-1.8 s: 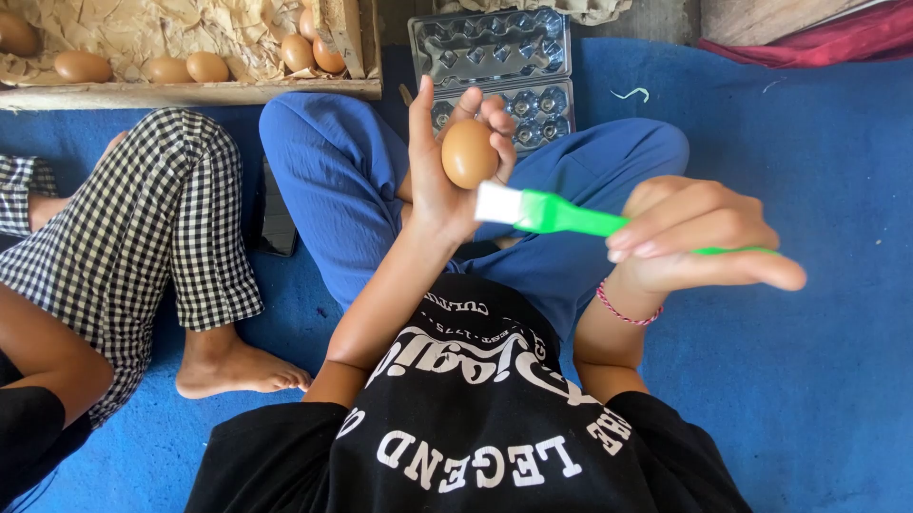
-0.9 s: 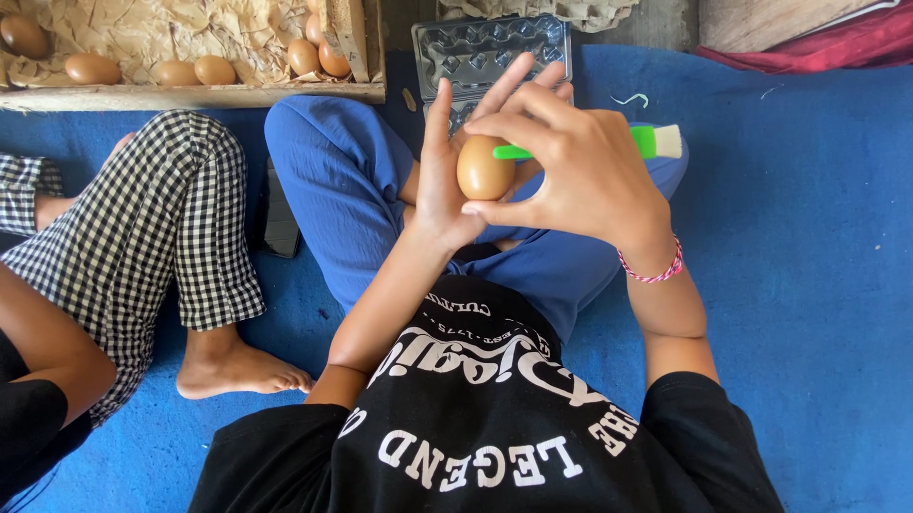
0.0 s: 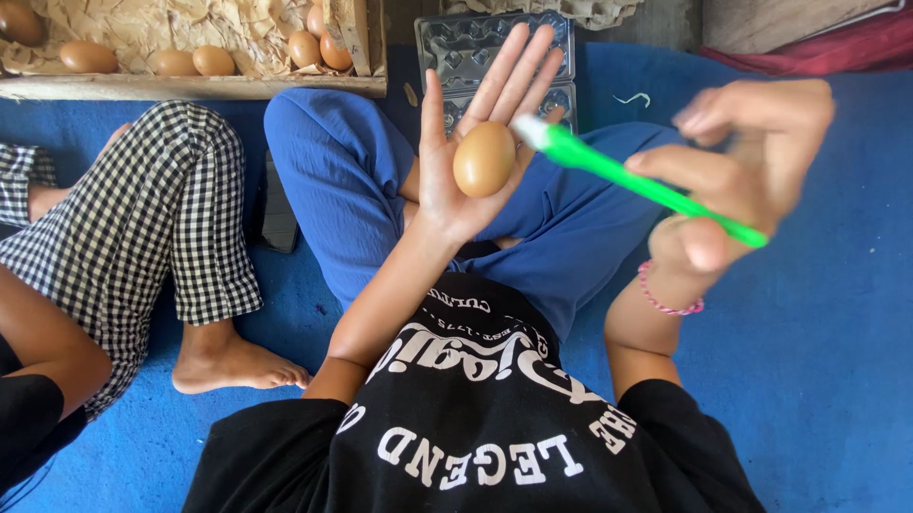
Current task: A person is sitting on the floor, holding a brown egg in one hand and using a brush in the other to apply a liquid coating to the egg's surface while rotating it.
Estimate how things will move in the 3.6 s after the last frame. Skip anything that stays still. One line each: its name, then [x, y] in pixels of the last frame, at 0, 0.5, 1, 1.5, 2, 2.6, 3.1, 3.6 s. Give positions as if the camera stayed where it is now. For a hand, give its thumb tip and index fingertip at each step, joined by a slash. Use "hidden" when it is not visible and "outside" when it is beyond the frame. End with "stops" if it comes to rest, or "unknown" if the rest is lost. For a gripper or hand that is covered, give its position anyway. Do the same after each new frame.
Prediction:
brown egg: [484, 158] [477, 161] [494, 166] [502, 161] [499, 167] [485, 167] [495, 169] [484, 164]
green brush with white bristles: [639, 184] [592, 221] [615, 66] [490, 99] [498, 141] [536, 169] [554, 76] [620, 95]
left hand: [430, 77]/[523, 34] [434, 80]/[516, 36] [469, 83]/[540, 53] [459, 81]/[520, 76] [371, 156]/[447, 151] [451, 71]/[545, 53] [446, 79]/[540, 87] [437, 72]/[528, 35]
right hand: [716, 257]/[633, 158] [606, 313]/[610, 242] [596, 7]/[594, 33] [443, 109]/[436, 125] [470, 140]/[469, 145] [521, 188]/[527, 170] [516, 58]/[530, 52] [710, 6]/[627, 70]

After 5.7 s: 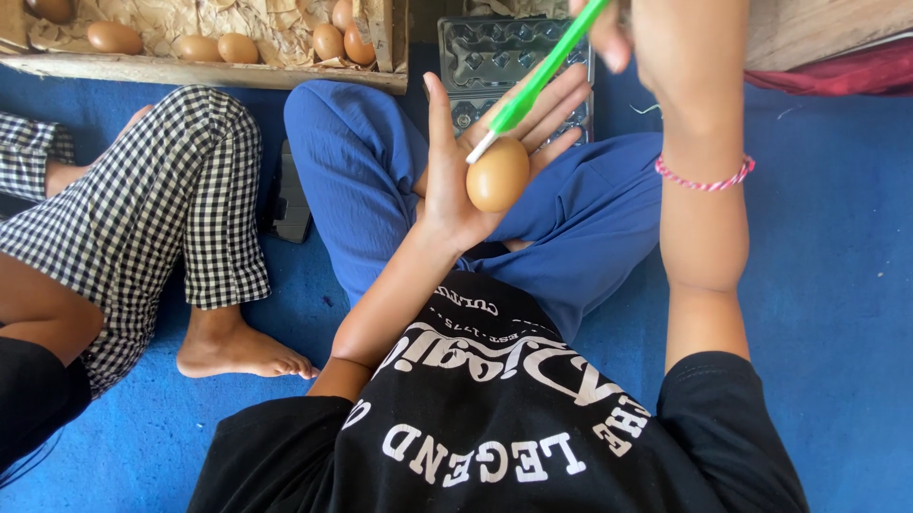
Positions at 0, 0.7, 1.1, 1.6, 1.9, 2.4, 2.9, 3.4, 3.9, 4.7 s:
brown egg: [498, 175] [470, 153] [471, 156] [475, 160] [483, 158] [487, 159] [491, 166] [498, 168] [493, 163] [478, 145]
green brush with white bristles: hidden [639, 179] [610, 178] [633, 224] [601, 195] [583, 121] [634, 117] [651, 110] [617, 113] [586, 215]
left hand: [423, 82]/[559, 70] [404, 81]/[493, 30] [414, 78]/[494, 29] [424, 84]/[501, 37] [431, 81]/[511, 41] [435, 80]/[517, 41] [445, 84]/[525, 49] [452, 84]/[535, 53] [448, 82]/[522, 44] [426, 75]/[493, 26]

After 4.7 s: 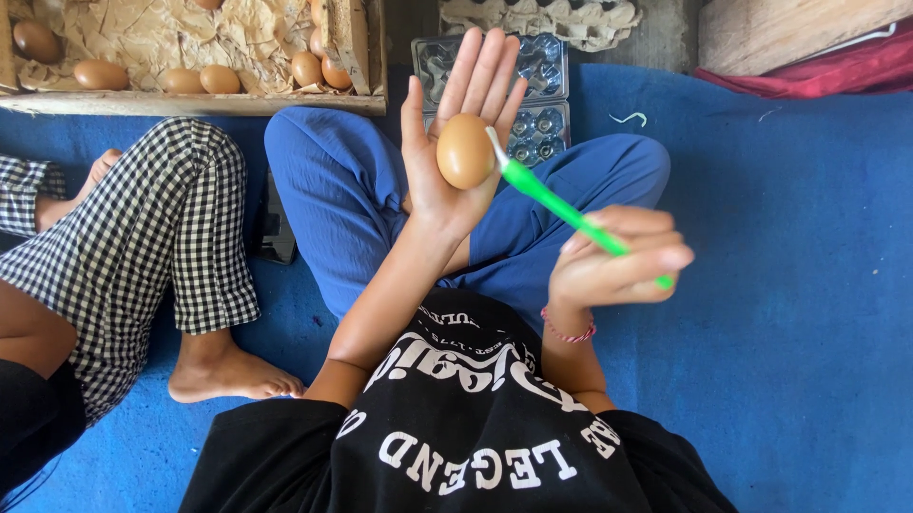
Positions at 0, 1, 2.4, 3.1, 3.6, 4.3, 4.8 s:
brown egg: [465, 151] [457, 151] [491, 176] [483, 168] [487, 166] [486, 172] [482, 175]
green brush with white bristles: [573, 217] [577, 214] [591, 84] [516, 90] [542, 105] [629, 100] [612, 119]
left hand: [409, 84]/[475, 33] [429, 86]/[480, 38] [459, 104]/[528, 73] [441, 88]/[524, 72] [449, 91]/[531, 73] [453, 96]/[529, 67] [450, 98]/[524, 68]
right hand: [687, 264]/[613, 253] [706, 251]/[627, 247] [618, 13]/[590, 51] [513, 8]/[509, 34] [503, 43]/[506, 69] [645, 38]/[627, 72] [605, 82]/[608, 115]

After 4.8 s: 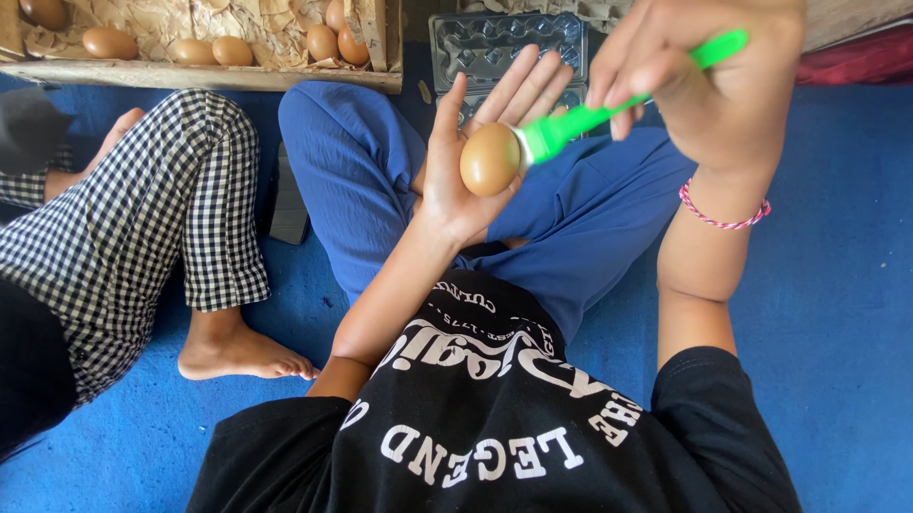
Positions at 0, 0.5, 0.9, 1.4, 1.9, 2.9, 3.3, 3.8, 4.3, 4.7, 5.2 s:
brown egg: [489, 160] [489, 160] [487, 157] [495, 160] [494, 162] [500, 179] [489, 175] [484, 172] [483, 176] [492, 183] [500, 185]
green brush with white bristles: [631, 98] [621, 106] [638, 87] [636, 101] [643, 187] [648, 198] [635, 196] [611, 186] [600, 172] [619, 156] [625, 137]
left hand: [460, 79]/[535, 50] [461, 81]/[534, 49] [458, 78]/[532, 47] [470, 80]/[546, 52] [473, 81]/[546, 52] [478, 94]/[558, 60] [470, 93]/[547, 54] [464, 91]/[538, 48] [464, 91]/[537, 49] [480, 99]/[553, 61] [488, 100]/[562, 71]
right hand: [627, 58]/[625, 95] [602, 54]/[613, 98] [658, 42]/[621, 71] [661, 59]/[630, 99] [801, 184]/[708, 187] [786, 246]/[714, 220] [737, 268]/[679, 228] [647, 235]/[622, 181] [661, 204]/[628, 179] [673, 145]/[638, 154] [684, 80]/[637, 129]

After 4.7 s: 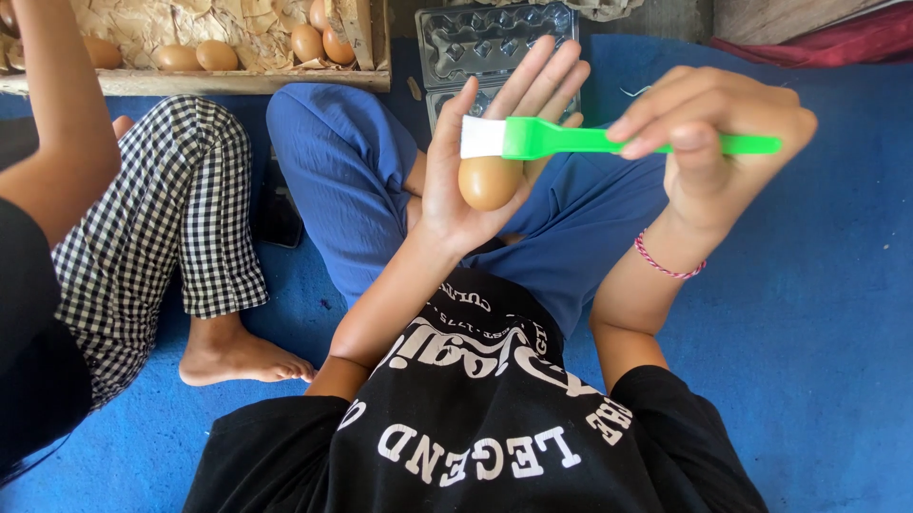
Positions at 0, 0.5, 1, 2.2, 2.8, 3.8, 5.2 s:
brown egg: [489, 172] [498, 175] [502, 172] [467, 139] [465, 135] [487, 150] [588, 106]
green brush with white bristles: [621, 141] [626, 120] [613, 73] [608, 222] [606, 220] [546, 147] [635, 106]
left hand: [472, 86]/[550, 40] [481, 86]/[560, 50] [476, 78]/[568, 54] [422, 70]/[483, 11] [422, 66]/[481, 7] [442, 69]/[512, 7] [299, 223]/[272, 210]
right hand: [678, 128]/[640, 138] [689, 57]/[639, 111] outside/[664, 9] [759, 270]/[644, 228] [733, 306]/[648, 241] [460, 190]/[490, 102] [552, 162]/[606, 54]

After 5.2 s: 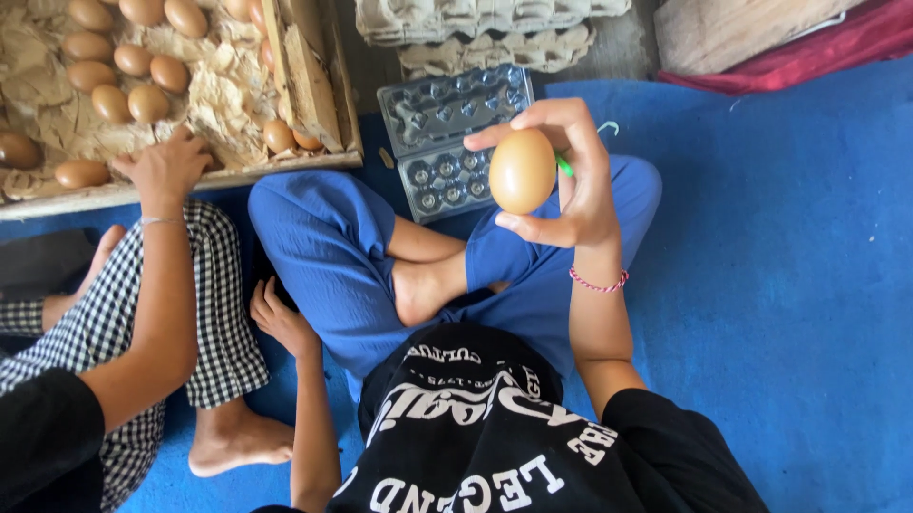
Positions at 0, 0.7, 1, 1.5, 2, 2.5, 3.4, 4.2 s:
brown egg: [522, 171] [525, 118] [521, 128] [515, 136] [522, 129] [520, 133] [496, 175] [490, 161]
green brush with white bristles: [564, 165] [579, 141] [576, 146] [569, 151] [575, 145] [573, 149] [550, 164] [549, 165]
left hand: [298, 289]/[272, 281] [307, 291]/[254, 284] [305, 293]/[252, 284] [300, 278]/[255, 278] [304, 290]/[252, 290] [292, 302]/[267, 287] [290, 305]/[275, 290] [309, 294]/[281, 291]
right hand: [501, 221]/[526, 128] [488, 146]/[539, 63] [483, 159]/[533, 74] [478, 167]/[527, 87] [483, 163]/[532, 84] [481, 167]/[532, 88] [475, 227]/[503, 133] [453, 190]/[500, 123]

